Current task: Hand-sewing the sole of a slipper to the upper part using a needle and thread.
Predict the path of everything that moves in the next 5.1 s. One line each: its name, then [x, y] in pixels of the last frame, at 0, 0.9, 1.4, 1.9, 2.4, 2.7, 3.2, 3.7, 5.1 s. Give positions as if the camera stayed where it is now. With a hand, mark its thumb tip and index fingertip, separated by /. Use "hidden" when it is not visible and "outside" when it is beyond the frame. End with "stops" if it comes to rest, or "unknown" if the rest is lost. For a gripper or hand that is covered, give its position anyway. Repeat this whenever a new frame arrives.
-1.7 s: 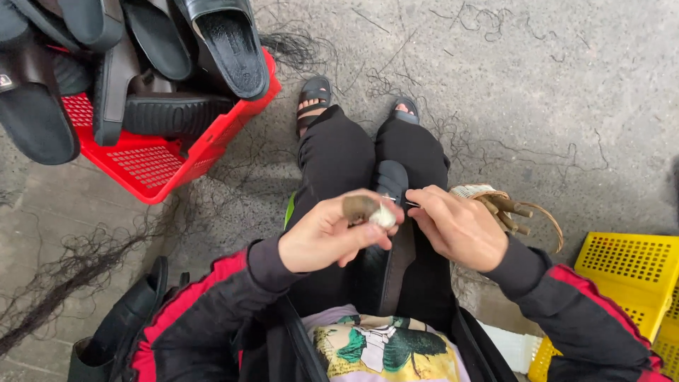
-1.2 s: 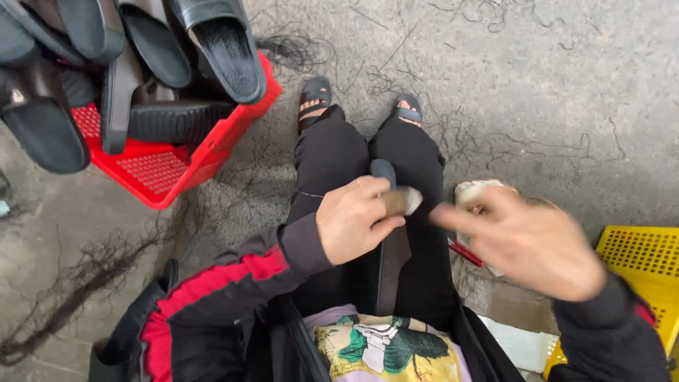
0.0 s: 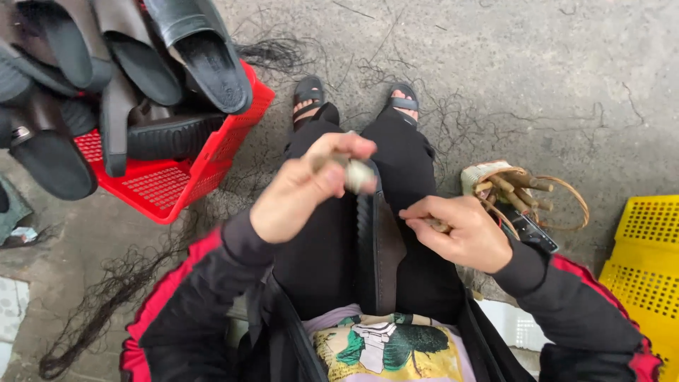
wooden-handled sewing awl: [435, 225] [415, 195] [389, 195] [402, 195] [421, 182] [404, 189] [444, 190] [398, 199] [407, 210]
length of dark sewing thread: hidden hidden hidden hidden [290, 194] [292, 188] [390, 195] [298, 191] [336, 170]
left hand: [339, 170]/[346, 202] [362, 219]/[360, 186] [342, 224]/[346, 214] [354, 215]/[352, 191] [385, 212]/[374, 199] [382, 204]/[371, 203] [374, 215]/[359, 211] [381, 217]/[371, 215] [288, 101]/[277, 110]
right hand: [416, 218]/[407, 219] [423, 204]/[385, 186] [388, 199]/[383, 188] [403, 201]/[375, 187] [432, 193]/[417, 181] [415, 194]/[404, 186] [454, 188]/[447, 172] [414, 199]/[394, 195] [396, 218]/[388, 191]

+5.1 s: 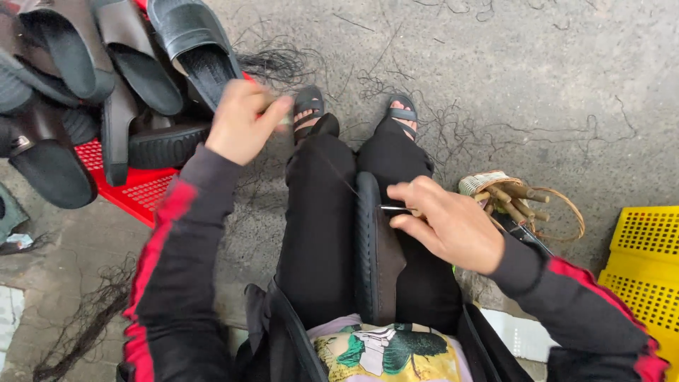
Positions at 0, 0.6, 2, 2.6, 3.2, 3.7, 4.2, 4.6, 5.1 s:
brown slide slipper with black sole: [379, 248] [373, 245] [374, 237] [374, 237] [375, 232] [383, 228] stops
wooden-handled sewing awl: [408, 211] [389, 207] [416, 214] [413, 237] [406, 210] [509, 221] [422, 218] hidden hidden
red thread snips: [466, 244] [466, 244] [466, 244] [466, 244] [466, 244] [466, 244] [462, 229] [458, 215] [393, 183]
length of dark sewing thread: [337, 173] [293, 194] [300, 204] [316, 190] [312, 180] [309, 172] hidden hidden hidden
left hand: [290, 107]/[280, 115] [376, 229]/[360, 193] [378, 220]/[363, 200] [232, 172]/[215, 153] [365, 207]/[347, 186] [237, 176]/[222, 144] [380, 172]/[354, 167] [379, 169]/[359, 167] [375, 173]/[360, 173]
right hand: [397, 219]/[389, 193] [413, 210]/[378, 197] [399, 216]/[398, 218] [395, 233]/[392, 232] [387, 213]/[389, 221] [492, 217]/[495, 215] [428, 231]/[433, 226] [459, 227]/[459, 195] [381, 189]/[390, 164]

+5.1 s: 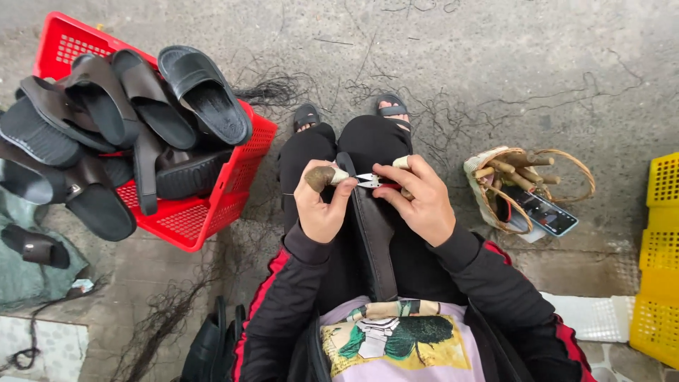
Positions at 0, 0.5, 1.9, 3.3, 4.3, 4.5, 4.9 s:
brown slide slipper with black sole: [370, 228] [369, 225] [357, 200] [247, 222] outside outside outside
wooden-handled sewing awl: hidden hidden [444, 198] [329, 265] [339, 237] [345, 232] [348, 229]
red thread snips: [380, 183] [374, 184] [455, 192] hidden hidden hidden hidden
left hand: [356, 175]/[343, 178] [350, 183]/[326, 167] [389, 259]/[337, 203] [284, 235]/[271, 219] [3, 332]/[21, 310] [151, 238]/[150, 238] [205, 216]/[207, 215]
right hand: [371, 190]/[373, 164] [375, 188]/[372, 167] [450, 201]/[458, 197] [307, 287]/[306, 245] [323, 245]/[314, 234] [328, 237]/[321, 228] [330, 233]/[324, 225]

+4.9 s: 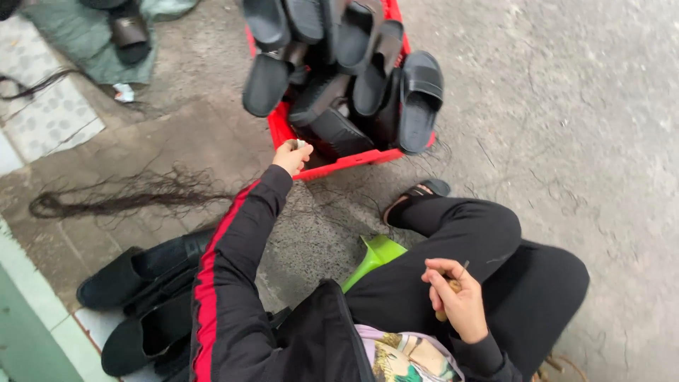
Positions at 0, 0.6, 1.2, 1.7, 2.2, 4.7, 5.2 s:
brown slide slipper with black sole: [319, 98] [319, 98] [319, 98] [317, 95] [311, 136] [529, 272] [529, 270]
wooden-handled sewing awl: [451, 289] [446, 284] [445, 279] [452, 288] [448, 293] [494, 314] [490, 314]
left hand: [307, 147]/[306, 146] [373, 123]/[370, 127] [319, 110]/[324, 119] [288, 105]/[302, 112] [294, 158]/[290, 159] unknown
right hand: [432, 276]/[429, 265] [424, 278]/[419, 265] [423, 272]/[419, 260] [429, 279]/[423, 268] [426, 275]/[420, 264] [492, 318]/[482, 280] [492, 322]/[479, 289]

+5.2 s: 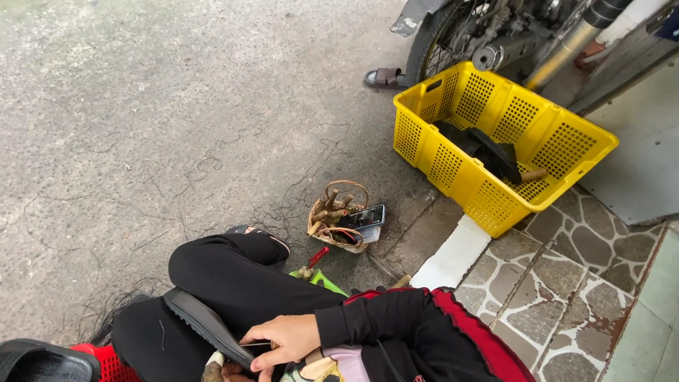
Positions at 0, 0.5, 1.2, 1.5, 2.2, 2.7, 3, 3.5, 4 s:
brown slide slipper with black sole: [210, 330] [235, 323] [219, 323] [226, 312] [257, 298] [272, 284] [269, 285] [269, 287] [279, 291]
wooden-handled sewing awl: [267, 344] [333, 310] [406, 274] [406, 274] [356, 306] [311, 335] [307, 341] [289, 359] outside
yellow plastic crate: [501, 146] [501, 146] [530, 147] [508, 165] [434, 234] stops
right hand: [261, 366]/[248, 349] [291, 320]/[282, 312] [537, 208]/[541, 210] [545, 238]/[545, 235] [377, 268]/[354, 255] [314, 342]/[286, 348] [315, 338]/[281, 351] [304, 372]/[284, 356] outside

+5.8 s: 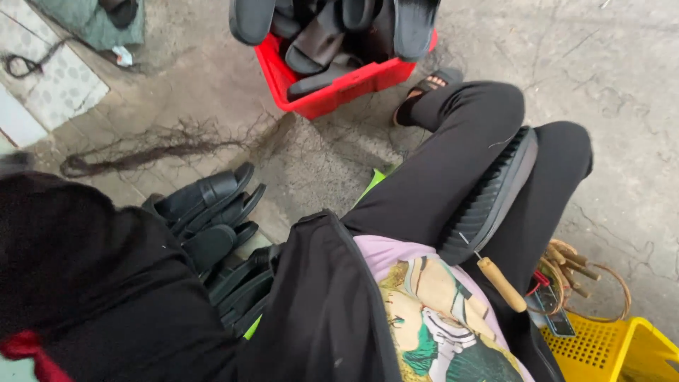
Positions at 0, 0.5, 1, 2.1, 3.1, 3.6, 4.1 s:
wooden-handled sewing awl: [499, 282] [499, 282] [499, 282] [496, 271] [503, 270] [508, 270] hidden
length of dark sewing thread: hidden hidden [463, 183] [470, 208] [456, 238] [461, 246] [477, 266]

